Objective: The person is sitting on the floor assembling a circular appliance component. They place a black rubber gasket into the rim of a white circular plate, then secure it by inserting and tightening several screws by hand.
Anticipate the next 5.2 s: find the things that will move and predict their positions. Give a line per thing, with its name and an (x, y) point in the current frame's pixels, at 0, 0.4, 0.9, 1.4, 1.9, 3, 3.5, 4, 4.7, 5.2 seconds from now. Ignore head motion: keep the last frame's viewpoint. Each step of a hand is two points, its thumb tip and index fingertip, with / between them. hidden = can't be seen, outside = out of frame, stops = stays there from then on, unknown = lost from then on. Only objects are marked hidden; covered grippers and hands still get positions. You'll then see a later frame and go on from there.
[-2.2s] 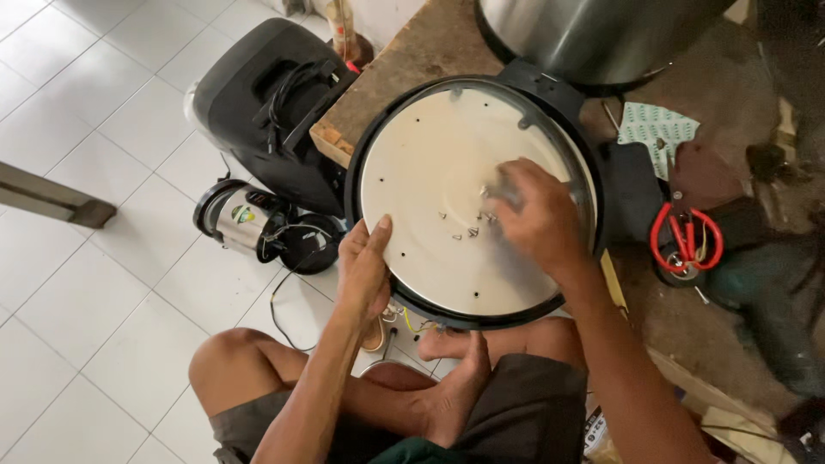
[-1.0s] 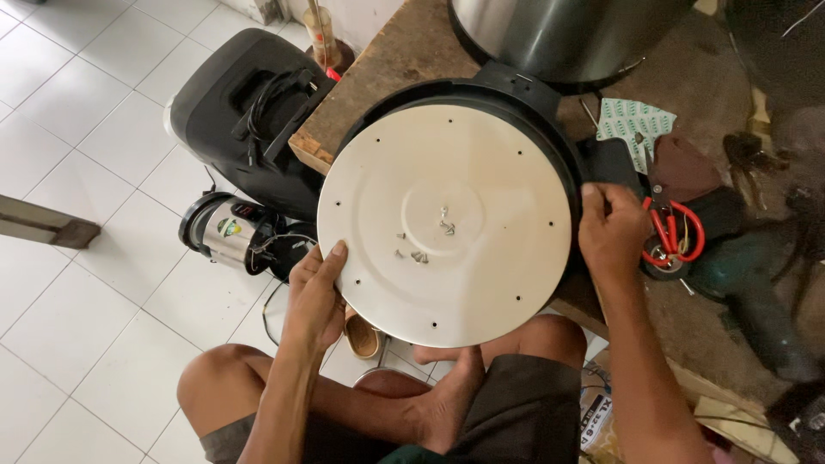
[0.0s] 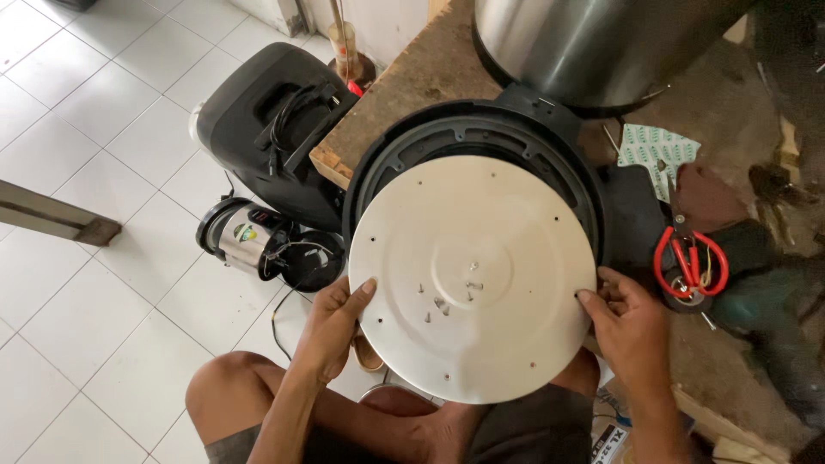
left hand: (373, 282)/(385, 292) (376, 278)/(374, 300) (377, 278)/(349, 316) (387, 162)/(380, 163) (415, 118)/(411, 129) (433, 121)/(433, 124) (465, 140)/(468, 146) (464, 146)/(472, 145) (467, 149)/(477, 145) (472, 149)/(482, 144)
right hand: (584, 294)/(598, 271) (583, 294)/(595, 277) (591, 293)/(603, 282) (540, 152)/(544, 146) (509, 134)/(520, 125) (487, 137)/(485, 132) (504, 145)/(491, 142) (503, 149)/(490, 139) stops

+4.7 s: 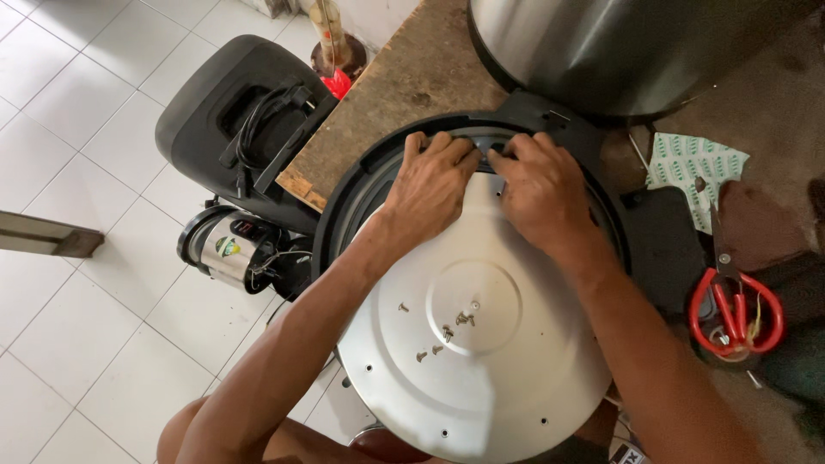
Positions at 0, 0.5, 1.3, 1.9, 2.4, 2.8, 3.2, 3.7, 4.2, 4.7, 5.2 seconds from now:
left hand: (462, 172)/(474, 165) (467, 173)/(480, 165) (471, 175)/(477, 177) (529, 207)/(544, 204) (528, 209)/(542, 206) (534, 210)/(548, 204) (538, 208)/(545, 205) (536, 207)/(541, 208) (509, 191)/(524, 188) (527, 203)/(547, 197) (528, 212)/(549, 209)
right hand: (504, 173)/(487, 159) (511, 176)/(494, 160) (564, 191)/(562, 185) (576, 203)/(568, 202) (575, 198)/(565, 198) (575, 204)/(568, 203) (575, 206)/(570, 205) (569, 197)/(569, 200) (581, 204)/(585, 191) (574, 197)/(571, 191) (581, 192)/(574, 197)

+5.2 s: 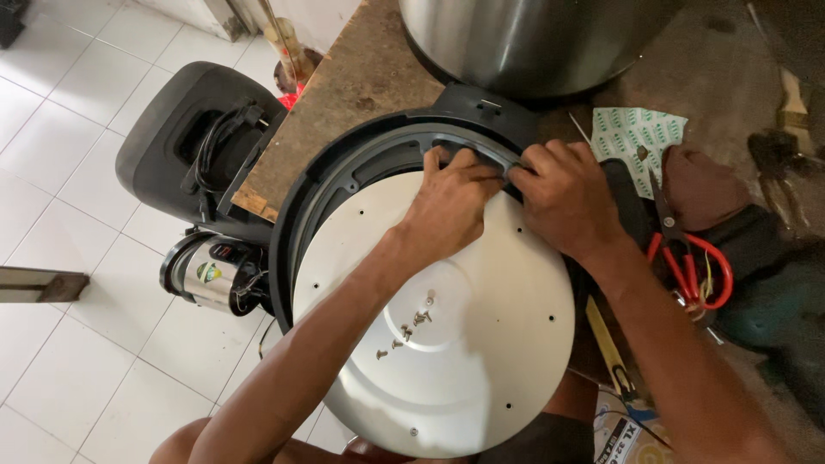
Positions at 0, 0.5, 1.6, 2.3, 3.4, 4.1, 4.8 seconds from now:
dark rubber gasket ring: (429, 260) (429, 261) (428, 260) (437, 259) (445, 256) stops
left hand: (477, 201)/(497, 196) (479, 199)/(494, 198) (488, 179)/(491, 181) (332, 190)/(327, 176) (345, 183)/(324, 180) (340, 182)/(325, 176) (347, 183)/(325, 171)
right hand: (525, 175)/(519, 181) (521, 181)/(519, 189) (519, 178)/(514, 174) (379, 177)/(380, 171) (362, 175)/(364, 177) (367, 175)/(363, 167) (364, 173)/(364, 169)

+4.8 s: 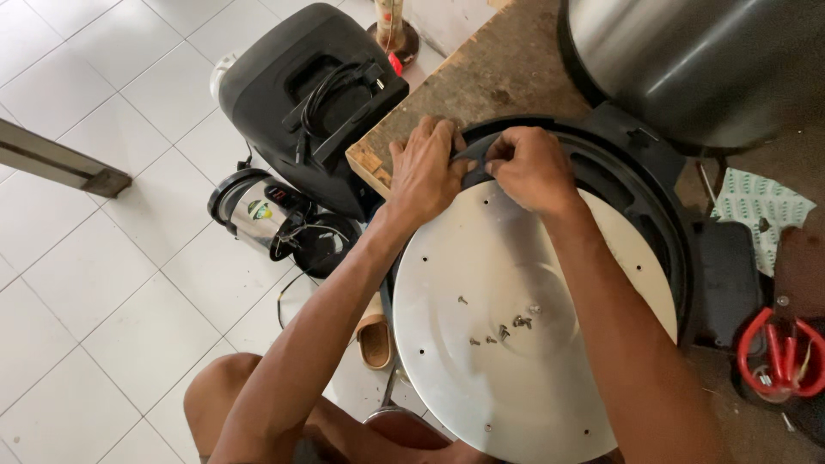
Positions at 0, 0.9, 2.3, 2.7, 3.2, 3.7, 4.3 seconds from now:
white circular metal plate: (535, 320) (527, 316) (577, 292) stops
left hand: (472, 167)/(457, 150) (369, 309)/(364, 287) (414, 247)/(400, 232) (416, 240)/(398, 230) (401, 226)/(393, 220) (406, 224)/(393, 227) (412, 216)/(396, 213)
right hand: (490, 162)/(488, 158) (659, 287)/(662, 275) (570, 283)/(573, 281) (557, 287)/(563, 264) (457, 250)/(459, 235) (428, 223)/(431, 215) (438, 217)/(431, 214)

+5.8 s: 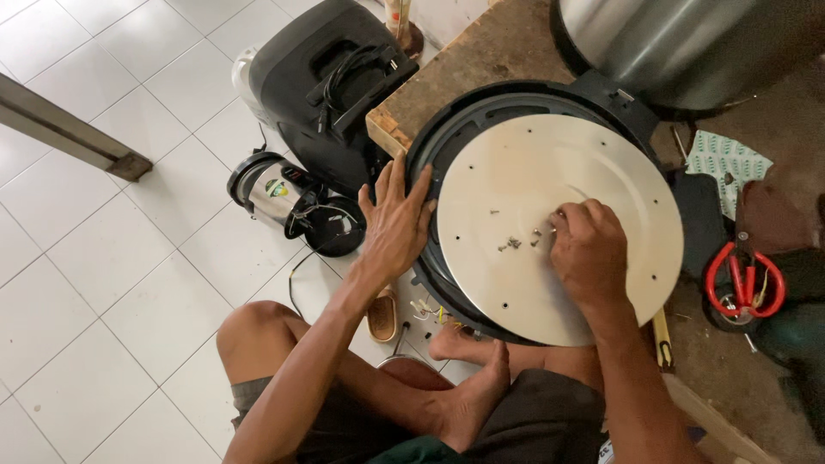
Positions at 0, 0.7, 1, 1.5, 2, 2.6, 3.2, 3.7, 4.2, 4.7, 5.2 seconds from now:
white circular metal plate: (559, 229) (537, 209) (548, 210) (558, 215) (594, 229) (591, 227) (591, 227) (592, 227) (583, 216) (541, 180) (532, 175)
left hand: (433, 203)/(430, 170) (417, 209)/(417, 178) (423, 248)/(423, 217) (430, 259)/(428, 234) (437, 256)/(446, 247) (437, 250)/(435, 251) (440, 248)/(434, 249) (441, 267)/(440, 249) (434, 269)/(435, 250) (484, 317)/(490, 298) (503, 330)/(506, 317)
right hand: (556, 212)/(560, 213) (533, 200)/(535, 199) (544, 203)/(550, 203) (554, 204)/(560, 206) (592, 223)/(597, 225) (588, 216)/(592, 221) (586, 218)/(592, 217) (587, 217)/(592, 218) (583, 210)/(586, 211) (537, 176)/(543, 177) (539, 181)/(544, 167)

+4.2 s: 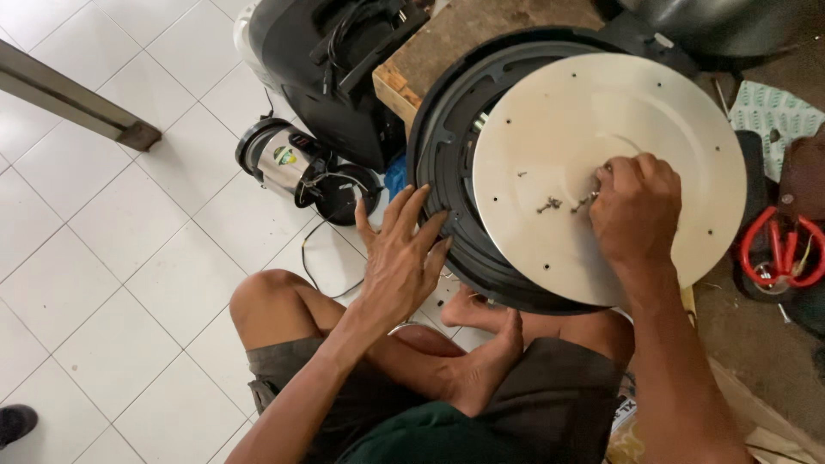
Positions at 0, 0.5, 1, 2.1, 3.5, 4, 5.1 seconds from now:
white circular metal plate: (608, 179) (563, 140) (552, 134) stops
left hand: (445, 237)/(446, 217) (498, 286)/(504, 267) (517, 300)/(521, 286) (515, 300)/(518, 288) (513, 295)/(516, 281) stops
right hand: (608, 173)/(611, 174) (558, 136)/(565, 136) (560, 141)/(567, 125) (535, 274)/(536, 269) (525, 280)/(529, 261) (519, 269)/(531, 268) (526, 260)/(546, 267)

